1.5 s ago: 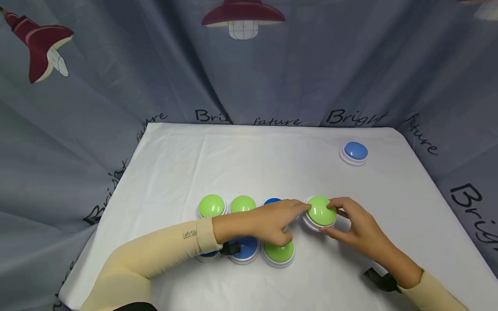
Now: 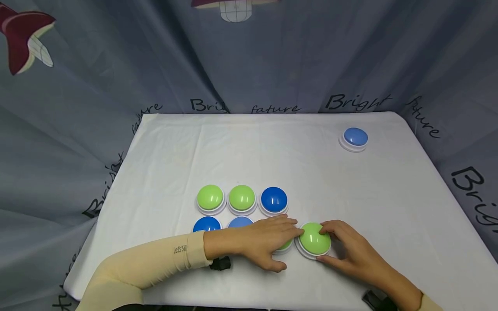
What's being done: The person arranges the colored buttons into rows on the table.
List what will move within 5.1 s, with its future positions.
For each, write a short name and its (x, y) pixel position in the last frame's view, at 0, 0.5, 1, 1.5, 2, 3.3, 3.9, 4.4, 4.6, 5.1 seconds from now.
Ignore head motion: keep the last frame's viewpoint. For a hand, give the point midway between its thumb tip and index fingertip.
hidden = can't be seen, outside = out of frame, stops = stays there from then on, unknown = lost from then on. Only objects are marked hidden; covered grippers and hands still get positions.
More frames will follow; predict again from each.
light blue button with white base: (355, 138) (355, 138) (355, 138) (355, 138) (355, 138) (337, 146) (313, 154) (311, 167) (310, 176) (309, 196)
left hand: (301, 249) (304, 241) (312, 205) (318, 166) (318, 145) (311, 142) (312, 147) (312, 162) (312, 171) (312, 190)
right hand: (325, 246) (322, 242) (327, 208) (341, 172) (363, 146) (343, 145) (320, 154) (317, 167) (317, 177) (316, 196)

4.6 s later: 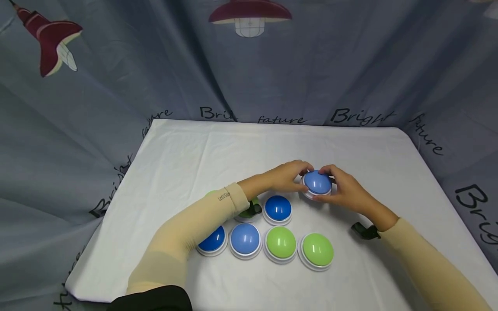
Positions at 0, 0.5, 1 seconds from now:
light blue button with white base: (317, 184) (315, 203) (313, 212)
left hand: (317, 180) (317, 198) (314, 207)
right hand: (322, 186) (321, 205) (318, 214)

